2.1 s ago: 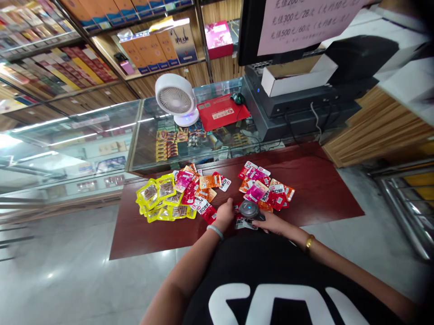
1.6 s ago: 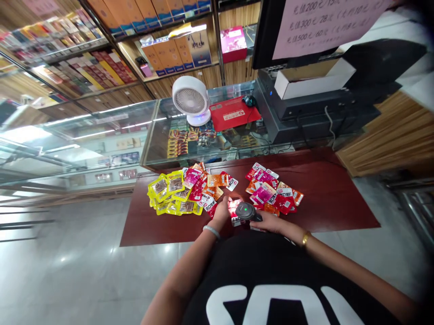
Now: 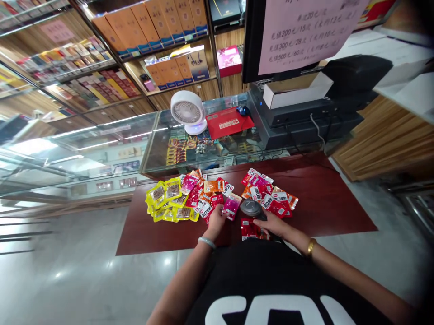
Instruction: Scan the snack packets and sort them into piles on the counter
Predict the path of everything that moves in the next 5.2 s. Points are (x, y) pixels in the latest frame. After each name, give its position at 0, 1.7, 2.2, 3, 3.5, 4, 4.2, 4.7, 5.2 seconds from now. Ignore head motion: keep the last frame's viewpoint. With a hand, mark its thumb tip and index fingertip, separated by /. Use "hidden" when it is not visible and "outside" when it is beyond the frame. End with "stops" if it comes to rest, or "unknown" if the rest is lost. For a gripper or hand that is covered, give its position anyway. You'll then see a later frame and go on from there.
handheld barcode scanner: (252, 209) (250, 210) (255, 216) (248, 214) (268, 215) (265, 203) (257, 204) (261, 214) (274, 219)
pink snack packet: (231, 207) (217, 200) (217, 200) hidden hidden hidden hidden hidden hidden
orange snack packet: hidden (238, 214) (239, 207) (211, 187) (217, 198) (217, 198) (217, 198) hidden hidden
red snack packet: hidden (259, 190) (259, 190) (259, 190) (261, 187) (246, 199) (241, 203) (214, 196) (207, 201)
left hand: (227, 213)/(224, 209) (215, 200)/(213, 195) (236, 209)/(234, 205) (217, 199)/(214, 194) (256, 192)/(251, 186) unknown
right hand: (253, 221)/(252, 214) (251, 223)/(249, 217) (255, 229)/(255, 221) (250, 227)/(248, 219) (267, 227)/(267, 221) (265, 214)/(264, 211) (257, 214)/(258, 212) (260, 226)/(259, 219) (273, 231)/(272, 225)

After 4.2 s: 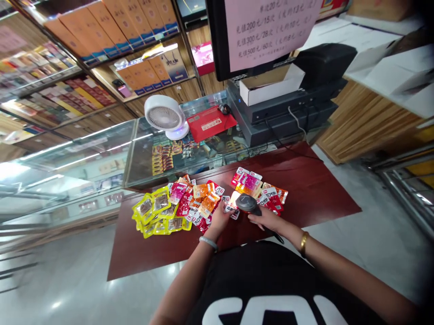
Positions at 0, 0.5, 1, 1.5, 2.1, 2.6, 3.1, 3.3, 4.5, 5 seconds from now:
handheld barcode scanner: (248, 205) (252, 214) (266, 218) (252, 209) (243, 206) (259, 206) (268, 205) (262, 202) (259, 208) (265, 210)
red snack packet: (233, 205) (204, 202) (199, 208) (199, 208) (199, 208) hidden hidden hidden hidden hidden
orange snack packet: (245, 190) (245, 190) (244, 192) (230, 201) (216, 203) (201, 191) (201, 191) (201, 191) hidden hidden
pink snack packet: (250, 182) (250, 182) (250, 182) (250, 182) (250, 182) (250, 182) (250, 184) (244, 186) (204, 198) (204, 198)
left hand: (233, 211)/(228, 208) (214, 205)/(207, 199) (241, 195)/(233, 192) (233, 209)/(229, 203) (221, 210)/(216, 208) (233, 191)/(227, 186) (245, 188)/(241, 178) (241, 193)/(237, 183) (235, 197)/(231, 186) (242, 200)/(237, 190)
right hand: (248, 216)/(250, 213) (253, 228)/(252, 220) (265, 231)/(264, 223) (253, 222)/(253, 216) (244, 220)/(246, 215) (258, 217)/(257, 212) (265, 215)/(263, 210) (260, 214)/(259, 208) (258, 220)/(258, 216) (263, 221)/(264, 218)

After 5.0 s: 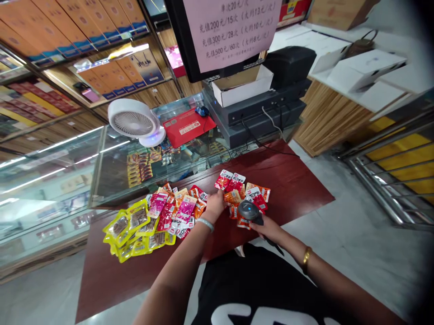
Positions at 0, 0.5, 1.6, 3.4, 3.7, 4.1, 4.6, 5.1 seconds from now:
handheld barcode scanner: (250, 212) (230, 211) (247, 209) (208, 217) (214, 215) (238, 209) (244, 206) (243, 208)
orange snack packet: (232, 196) (216, 206) (181, 207) (181, 207) (181, 207) hidden hidden hidden
red snack packet: (224, 180) (224, 180) (226, 181) (182, 221) (169, 213) (169, 213) (169, 213) hidden
red snack packet: (237, 183) (237, 183) (237, 183) (237, 183) (237, 183) (237, 183) (231, 187) (196, 199)
left hand: (227, 204)/(221, 195) (213, 213)/(206, 203) (224, 186)/(217, 181) (198, 219)/(197, 216) (178, 216)/(175, 214) (224, 196)/(219, 190) (225, 190)/(222, 188) (193, 204)/(191, 204)
right hand: (248, 225)/(249, 220) (230, 224)/(233, 219) (244, 221)/(246, 216) (209, 230)/(213, 225) (215, 228)/(220, 224) (236, 220)/(239, 216) (242, 218)/(242, 212) unknown

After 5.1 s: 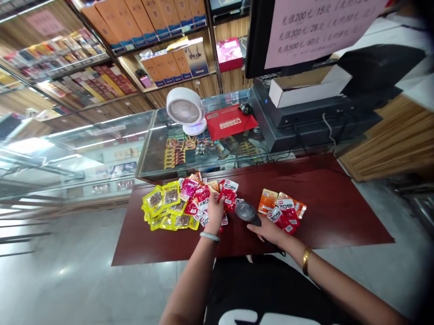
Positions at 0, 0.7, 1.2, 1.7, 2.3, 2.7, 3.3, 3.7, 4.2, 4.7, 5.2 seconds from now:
handheld barcode scanner: (274, 215) (272, 217) (280, 217) (282, 213) (259, 209) (266, 211) (282, 218) (264, 215) (258, 215) (282, 219) (292, 227)
red snack packet: (229, 193) (219, 181) (219, 181) (219, 181) (219, 181) hidden hidden hidden hidden hidden hidden
orange snack packet: (268, 201) (268, 201) (268, 201) (267, 196) (243, 198) (212, 193) (217, 194) (217, 194) hidden hidden hidden
orange snack packet: hidden hidden hidden hidden hidden (260, 225) (257, 210) (247, 208) (224, 201) (214, 193) (212, 197)
orange snack packet: hidden hidden hidden hidden hidden hidden (270, 227) (270, 227) (270, 227) (270, 227) (265, 213)
left hand: (222, 197)/(219, 197) (255, 207)/(252, 202) (260, 203)/(256, 196) (261, 204)/(258, 199) (240, 209)/(234, 202) (219, 201)/(208, 192) (253, 219)/(245, 210) (250, 219)/(240, 211) (225, 208)/(218, 206) (227, 205)/(219, 197) (260, 224)/(254, 215)

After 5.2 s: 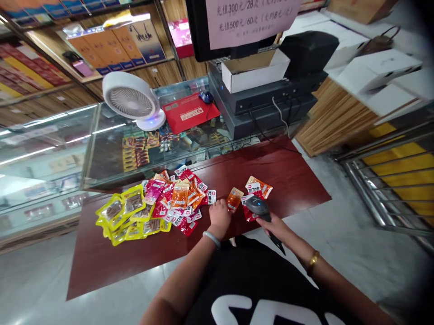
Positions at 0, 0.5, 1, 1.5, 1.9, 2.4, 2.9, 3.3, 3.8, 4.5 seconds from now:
handheld barcode scanner: (258, 208) (235, 207) (225, 203) (236, 201) (259, 206) (255, 207) (234, 209) (238, 206) (255, 205) (255, 204)
orange snack packet: (235, 200) (221, 204) (196, 200) (177, 202) (179, 200) (179, 200) (179, 200) hidden hidden hidden
red snack packet: (249, 208) (249, 208) (249, 208) (249, 208) (249, 204) (234, 198) (217, 198) (186, 188) (187, 184) (187, 184)
red snack packet: (254, 191) (254, 191) (254, 191) (254, 191) (254, 191) (254, 191) (254, 191) (254, 191) (254, 191) (233, 190)
left hand: (232, 211)/(226, 204) (222, 212)/(217, 208) (200, 207)/(197, 208) (183, 214)/(171, 215) (249, 212)/(237, 198) (231, 201)/(230, 199) (213, 199)/(215, 200) (185, 192)/(182, 185) (235, 191)/(232, 184) (233, 192)/(225, 185)
right hand: (256, 219)/(257, 217) (235, 220)/(238, 216) (225, 216)/(229, 212) (237, 213)/(240, 211) (257, 216)/(258, 213) (254, 217)/(254, 213) (235, 223)/(236, 217) (238, 218)/(240, 213) (254, 216)/(254, 211) (253, 215)/(254, 210)

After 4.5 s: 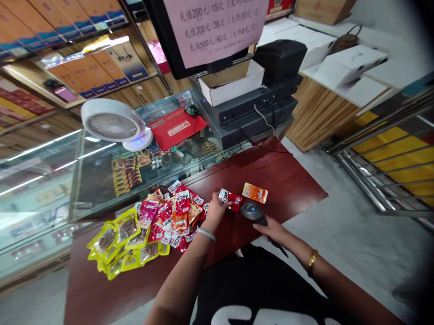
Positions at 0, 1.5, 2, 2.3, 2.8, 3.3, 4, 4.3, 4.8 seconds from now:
handheld barcode scanner: (253, 213) (264, 215) (243, 216) (226, 223) (196, 232) (196, 230) (196, 225) (197, 224) (196, 220)
red snack packet: (230, 200) (190, 191) stops
orange snack packet: (255, 192) (256, 193) (229, 195) (209, 203) (167, 221) (160, 219) (157, 223) (154, 223) (151, 222)
left hand: (230, 203)/(221, 197) (248, 193)/(246, 188) (218, 199)/(220, 200) (203, 207)/(203, 206) (160, 225)/(160, 224) (181, 230)/(172, 219) (175, 229)/(175, 243) (173, 227)/(174, 234) (172, 226)/(175, 231)
right hand: (252, 225)/(253, 219) (263, 226)/(264, 224) (244, 230)/(243, 222) (227, 239)/(225, 226) (194, 252)/(200, 239) (193, 247)/(201, 237) (194, 241)/(201, 232) (194, 239)/(199, 230) (194, 236)/(200, 228)

